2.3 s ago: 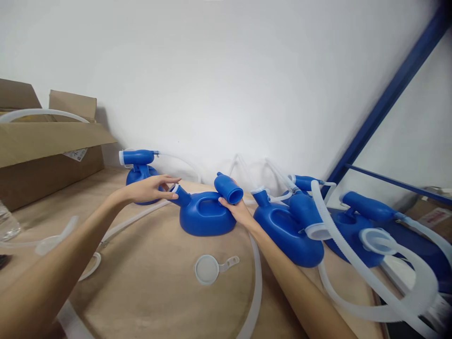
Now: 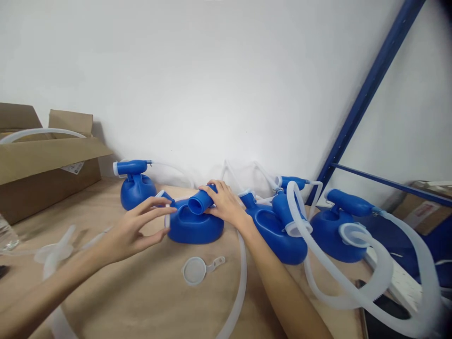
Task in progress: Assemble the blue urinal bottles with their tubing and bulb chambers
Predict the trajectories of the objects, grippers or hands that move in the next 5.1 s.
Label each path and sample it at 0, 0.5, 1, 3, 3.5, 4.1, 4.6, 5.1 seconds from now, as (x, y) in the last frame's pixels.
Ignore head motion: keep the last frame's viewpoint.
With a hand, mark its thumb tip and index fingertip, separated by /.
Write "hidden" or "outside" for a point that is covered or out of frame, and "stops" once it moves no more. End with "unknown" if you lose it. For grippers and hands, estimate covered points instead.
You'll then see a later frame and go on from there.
blue bulb chamber: (202, 200) (205, 202) (207, 203) (213, 195) (215, 196) (215, 199) (214, 199) hidden
white plastic ring: (167, 220) (197, 206) (196, 209) (213, 203) (217, 204) (216, 210) (216, 208) hidden
translucent tube with cap: (242, 282) (242, 282) (242, 282) hidden (249, 284) (260, 293) (262, 297) (264, 296)
left hand: (163, 228)/(171, 210) (197, 213)/(193, 213) (207, 211)/(207, 192) unknown
right hand: (201, 209)/(198, 188) (203, 213)/(202, 190) (201, 216)/(199, 194) (204, 209)/(215, 180) (209, 208)/(210, 183) (204, 209)/(207, 192) (204, 210)/(203, 201) unknown

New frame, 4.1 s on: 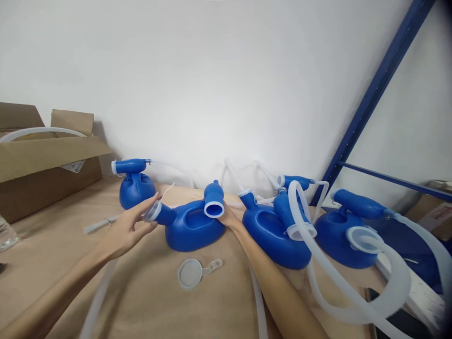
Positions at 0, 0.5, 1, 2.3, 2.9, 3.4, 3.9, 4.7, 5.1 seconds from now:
blue bulb chamber: (214, 199) (212, 198) hidden (221, 200) (220, 201) (219, 200) (218, 196) (218, 188) (236, 174)
white plastic ring: (214, 210) (214, 207) hidden (226, 211) (226, 212) (222, 213) (227, 206) (237, 193) (263, 177)
translucent tube with cap: (258, 299) (260, 303) (262, 302) (261, 301) (257, 297) (248, 295) (238, 290) (249, 288) (225, 275)
metal wire hose clamp: (109, 221) (109, 221) (109, 221) (109, 221) (109, 221) (108, 192) (108, 174) hidden hidden
left hand: (156, 215)/(160, 190) (168, 212)/(164, 192) (172, 208)/(174, 194) (179, 204)/(176, 209) (177, 206)/(175, 211) (128, 201)/(120, 203) (111, 169)/(106, 176) (191, 170)/(195, 169) (191, 167)/(193, 170)
right hand: (202, 208)/(206, 191) (202, 210)/(202, 200) unknown

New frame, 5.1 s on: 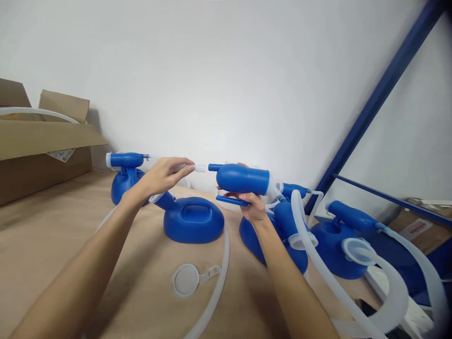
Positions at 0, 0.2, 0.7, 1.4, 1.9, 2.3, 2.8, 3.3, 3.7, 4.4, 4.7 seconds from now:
blue bulb chamber: (242, 179) (243, 180) (256, 182) (266, 191) (259, 188) (246, 175) (251, 184) (287, 162) (288, 163) (277, 169) (263, 171)
white plastic ring: (270, 184) (273, 185) (292, 185) (317, 190) (312, 193) (285, 174) (296, 186) (332, 173) (337, 175) (320, 178) (302, 178)
translucent tube with cap: (220, 282) (220, 282) (220, 282) (232, 283) (234, 281) (236, 281) (235, 282) (240, 282) stops
metal wire hose clamp: hidden hidden hidden hidden hidden hidden hidden (216, 149) (211, 145) (207, 159) (216, 164)
left hand: (196, 168)/(196, 170) (199, 171)/(197, 171) (201, 171)/(204, 174) (218, 177)/(192, 200) (208, 155)/(184, 186) (207, 155)/(185, 182) (219, 164)/(187, 188) (203, 153)/(204, 173) (207, 150)/(221, 153) (210, 162)/(212, 174) (215, 168)/(212, 184)
right hand: (238, 195)/(232, 172) (241, 197)/(234, 171) (250, 200)/(238, 170) (262, 215)/(247, 166) (257, 216)/(253, 148) (258, 167)/(260, 159) (254, 187)/(266, 179) (295, 157)/(307, 147) (292, 160)/(309, 149) (279, 166)/(294, 154) (263, 173)/(276, 154)

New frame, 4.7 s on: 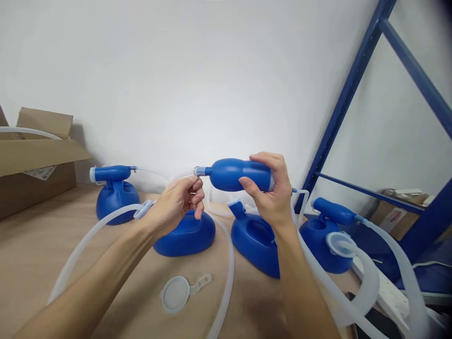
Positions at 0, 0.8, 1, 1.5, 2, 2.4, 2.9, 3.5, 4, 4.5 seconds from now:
blue bulb chamber: (239, 175) (232, 179) (232, 179) (242, 179) (236, 183) (217, 171) (185, 154) (185, 174) (197, 188) (197, 194)
white plastic ring: (272, 180) (265, 180) (262, 183) (280, 184) (273, 183) (250, 167) (218, 145) (214, 170) (227, 185) (230, 193)
white round lid with strap: (176, 294) (176, 294) (176, 294) (176, 294) (176, 294) (176, 294) (173, 296) (262, 180) (234, 186) (232, 193)
translucent tube with cap: (229, 287) (225, 285) (225, 285) (226, 284) (225, 285) (226, 290) (219, 314) (219, 291) (226, 292) (226, 292)
metal wire hose clamp: (196, 172) (193, 173) (195, 175) (192, 180) (189, 181) (171, 171) hidden hidden hidden hidden
left hand: (198, 175)/(195, 191) (192, 177)/(187, 189) (194, 175)/(194, 189) (188, 180)/(194, 173) (197, 183)/(198, 176) (185, 173)/(187, 164) (153, 158)/(157, 133) (176, 191)/(177, 158) (187, 206)/(190, 172) (198, 213)/(204, 173)
right hand: (240, 177)/(248, 159) (227, 192)/(233, 184) (229, 188)/(236, 176) (244, 182)/(253, 170) (243, 180)/(249, 171) (229, 183)/(250, 158) outside/(162, 287) (237, 171)/(250, 179) (252, 184)/(226, 157) (234, 200)/(231, 148)

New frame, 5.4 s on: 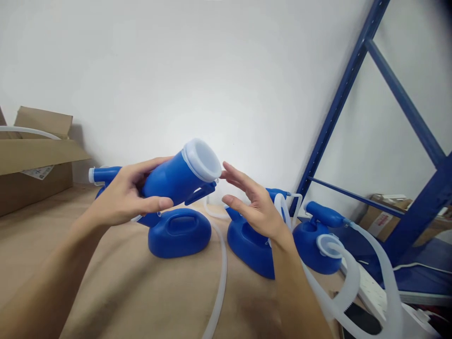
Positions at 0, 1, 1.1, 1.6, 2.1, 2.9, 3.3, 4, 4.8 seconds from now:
blue bulb chamber: (178, 178) hidden hidden (183, 187) (181, 181) (191, 198) (200, 195) (184, 214) (174, 206)
white plastic ring: (194, 164) (190, 171) (190, 171) (209, 180) (206, 173) (222, 198) (223, 195) (192, 220) (176, 214)
white round lid with strap: (205, 159) (205, 165) (207, 165) (219, 178) (217, 172) (229, 198) (225, 194) (195, 221) (177, 217)
left hand: (178, 198)/(183, 165) (177, 207)/(185, 170) (179, 206)/(186, 167) (184, 208)/(186, 167) (185, 201)/(184, 164) (201, 215)/(206, 178) (198, 209)/(199, 175) (174, 218)/(185, 198) (159, 228)/(166, 186)
right hand: (222, 197)/(221, 161) (220, 190)/(214, 191) (222, 190)/(215, 194) (215, 200)/(218, 194) (210, 191)/(215, 189) (204, 199)/(208, 173) (197, 207)/(214, 157) (191, 227)/(181, 206) (190, 224)/(188, 203)

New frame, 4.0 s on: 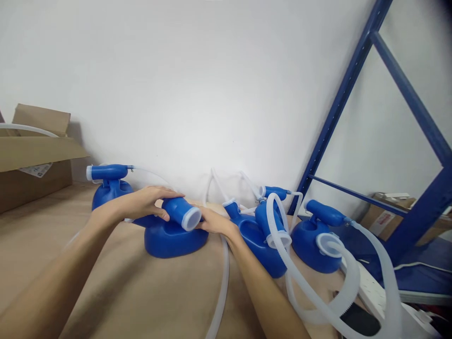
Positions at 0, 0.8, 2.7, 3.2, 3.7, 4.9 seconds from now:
blue urinal bottle: (175, 237) (174, 234) hidden (118, 206) stops
blue bulb chamber: (180, 212) (171, 204) hidden (113, 183) stops
white plastic ring: (189, 218) (173, 212) hidden (122, 188) stops
white round lid with strap: (192, 219) (175, 215) hidden (124, 190) stops
translucent tube with cap: (224, 287) (224, 287) hidden (166, 295) stops
blue urinal bottle with chamber and tube: (260, 244) (260, 244) (248, 243) (244, 247) (222, 278) (229, 275)
left hand: (172, 216)/(183, 196) (156, 226)/(164, 184) unknown
right hand: (189, 225)/(179, 204) (188, 222)/(186, 201) (241, 220)/(244, 210) (236, 232)/(234, 220) (216, 230)/(209, 213) (220, 238)/(222, 245)

